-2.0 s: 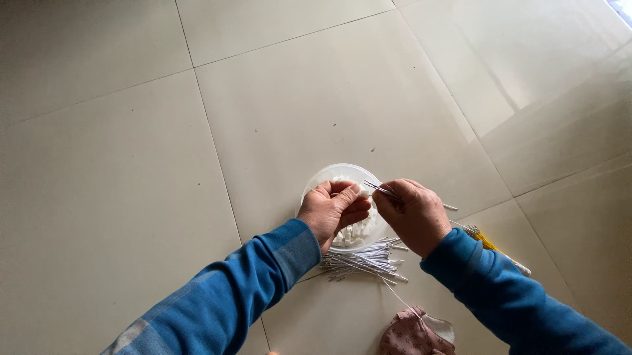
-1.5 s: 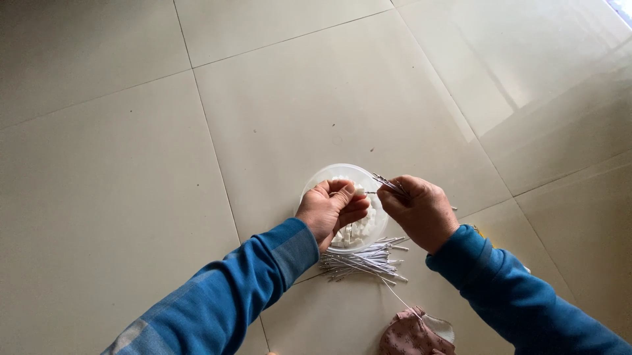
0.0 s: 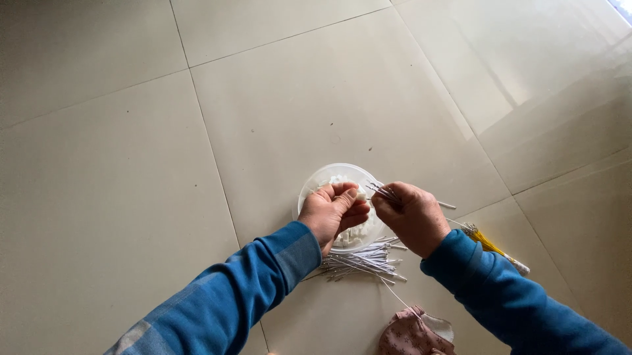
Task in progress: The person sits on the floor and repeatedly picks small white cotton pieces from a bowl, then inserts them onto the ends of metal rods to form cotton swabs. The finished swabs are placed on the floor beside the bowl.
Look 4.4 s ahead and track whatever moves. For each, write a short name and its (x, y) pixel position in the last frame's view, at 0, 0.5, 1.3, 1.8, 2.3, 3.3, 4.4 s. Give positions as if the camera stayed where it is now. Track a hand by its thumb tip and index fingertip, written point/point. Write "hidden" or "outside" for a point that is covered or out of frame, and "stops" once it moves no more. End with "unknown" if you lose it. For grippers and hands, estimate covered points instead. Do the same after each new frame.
small bunch of thin white metal-tipped rods: (383, 192) (387, 192) (389, 191) (388, 193) (384, 196) (383, 197) (417, 192)
small white tip piece: (361, 194) (361, 195) (357, 196) (355, 197) (355, 200) (366, 199) (404, 198)
left hand: (352, 188)/(351, 187) (350, 187)/(352, 192) (346, 184)/(351, 196) (340, 180)/(350, 198) (344, 181)/(349, 196) (356, 189)/(358, 194) (351, 213)/(355, 206)
right hand: (374, 205)/(377, 201) (377, 202)/(379, 199) (380, 201)/(381, 199) (379, 203)/(380, 199) (375, 206)/(378, 203) (376, 205)/(378, 202) (415, 198)/(413, 197)

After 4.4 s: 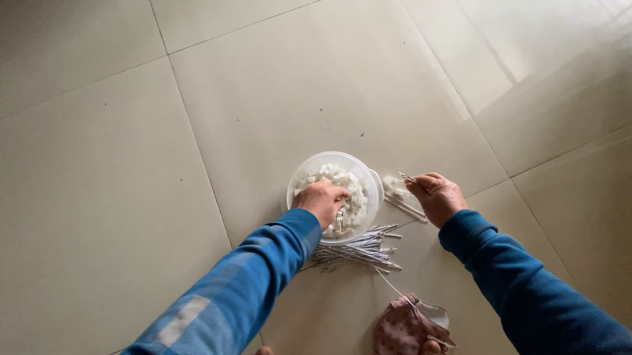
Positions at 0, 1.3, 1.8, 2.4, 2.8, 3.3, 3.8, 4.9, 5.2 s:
small bunch of thin white metal-tipped rods: (411, 180) (370, 189) (368, 198) (378, 194) (379, 192) (381, 191) (383, 191) (379, 195) (379, 196)
left hand: (342, 204)/(346, 197) (344, 189)/(348, 180) (356, 199)/(353, 197) (344, 187)/(346, 188) (337, 183)/(341, 185) (338, 183)/(341, 185) (343, 185)/(342, 189) stops
right hand: (408, 188)/(406, 186) (374, 196)/(371, 198) (371, 206)/(365, 203) (372, 202)/(372, 204) (375, 201)/(375, 204) (374, 200)/(374, 202) (370, 202)/(374, 203) (369, 205)/(374, 202) (372, 201)/(376, 198)

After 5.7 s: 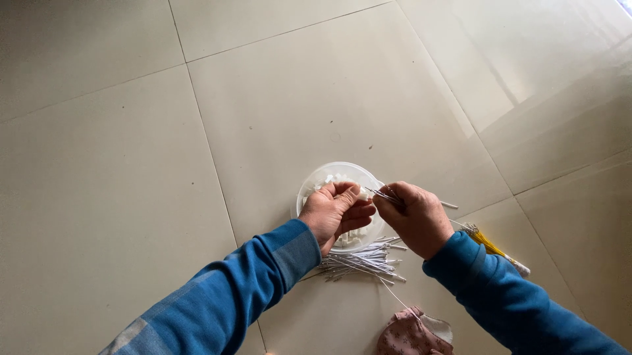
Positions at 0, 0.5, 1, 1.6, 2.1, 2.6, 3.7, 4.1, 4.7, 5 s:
small bunch of thin white metal-tipped rods: (382, 195) (381, 194) (381, 194) (390, 201) (428, 218) (396, 234) (381, 219) (379, 221) (396, 217) (389, 225)
small white tip piece: (362, 194) (365, 194) (366, 194) (372, 208) (410, 246) (373, 270) (359, 235) (363, 224) (349, 217) (358, 225)
left hand: (354, 185)/(350, 189) (358, 186)/(353, 189) (356, 184)/(353, 187) (362, 203)/(356, 200) (398, 242)/(393, 233) (360, 270)/(355, 256) (343, 233)/(344, 225) (352, 221)/(353, 214) (337, 213)/(340, 210) (345, 221)/(350, 215)
right hand: (377, 202)/(380, 201) (376, 199)/(378, 199) (378, 199)/(380, 197) (386, 214)/(393, 213) (429, 238)/(438, 228) (386, 254)/(398, 249) (371, 233)/(377, 228) (371, 230)/(374, 226) (387, 225)/(389, 222) (383, 232)/(385, 228)

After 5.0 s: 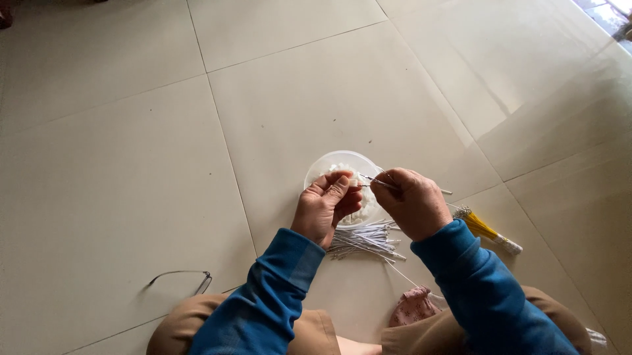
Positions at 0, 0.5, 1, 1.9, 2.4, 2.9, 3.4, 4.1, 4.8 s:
small bunch of thin white metal-tipped rods: (380, 181) (378, 190) (373, 192) (387, 182) (381, 187) (380, 191) (375, 191) (370, 190) (410, 178)
small white tip piece: (354, 182) (357, 188) (358, 190) (351, 183) (349, 186) (352, 189) (353, 189) (354, 191) (398, 185)
left hand: (341, 178)/(346, 174) (346, 185)/(348, 183) (349, 186)/(350, 184) (336, 181)/(344, 179) (332, 177)/(346, 190) (337, 179)/(350, 193) (337, 179)/(349, 195) (342, 180)/(351, 194) (355, 221)/(352, 224)
right hand: (375, 188)/(377, 185) (372, 194)/(374, 189) (365, 197)/(368, 189) (383, 191)/(383, 189) (378, 193)/(379, 188) (375, 196)/(377, 189) (369, 194)/(370, 189) (362, 195)/(366, 189) (411, 185)/(410, 183)

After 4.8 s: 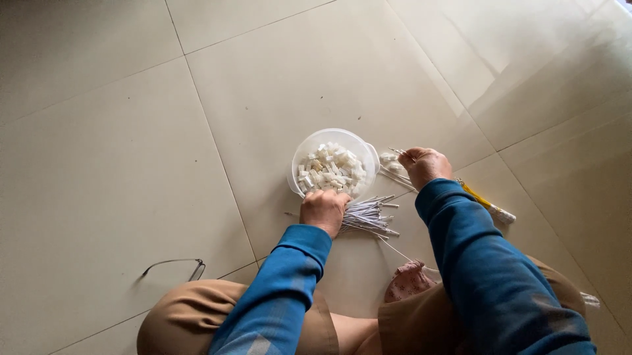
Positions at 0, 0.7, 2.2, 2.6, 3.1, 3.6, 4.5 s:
clear plastic bowl of white pieces: (334, 168) (309, 176) (298, 183) stops
small bunch of thin white metal-tipped rods: (400, 153) (370, 146) (364, 159) (359, 167) (359, 169) (360, 170) (375, 162)
small white tip piece: hidden hidden (334, 167) (345, 171) stops
left hand: (346, 200)/(343, 203) (318, 202)/(319, 189) (331, 172)/(330, 164) (339, 170)/(341, 167) (348, 170)/(346, 170) (344, 168)/(343, 166) (338, 166)/(343, 167)
right hand: (401, 159)/(401, 158) (374, 157)/(371, 152) (368, 167)/(364, 163) (365, 174)/(360, 172) (362, 176)/(358, 174) (364, 176)/(360, 173) (368, 176)/(367, 171)

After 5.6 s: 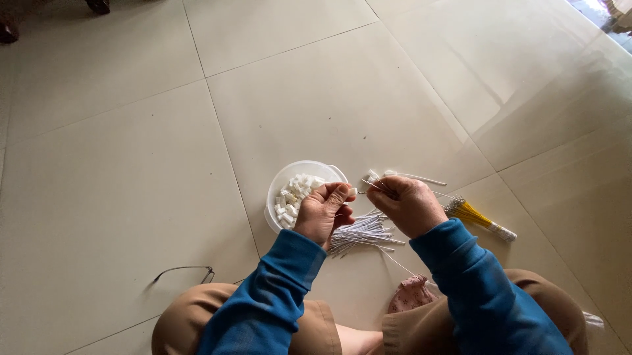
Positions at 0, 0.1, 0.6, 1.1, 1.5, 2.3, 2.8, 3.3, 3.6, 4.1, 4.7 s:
small white tip piece: (353, 191) (353, 191) (356, 195) (354, 194) (367, 178) (369, 180) (369, 180) hidden hidden hidden hidden
left hand: (346, 185)/(347, 187) (345, 186)/(346, 187) (348, 186)/(347, 188) (347, 186)/(346, 191) (319, 197)/(321, 193) (337, 210)/(336, 203) (332, 203)/(330, 201) (342, 178)/(347, 174) (336, 175)/(346, 174) (338, 178)/(347, 173) (340, 181)/(348, 175)
right hand: (373, 196)/(370, 194) (373, 196)/(370, 194) (363, 199)/(369, 194) (362, 198)/(366, 198) (379, 182)/(380, 180) (377, 176)/(373, 168) (377, 184)/(374, 173) (369, 188)/(372, 184) (367, 194)/(368, 190) (371, 190)/(368, 186) (375, 192)/(373, 186)

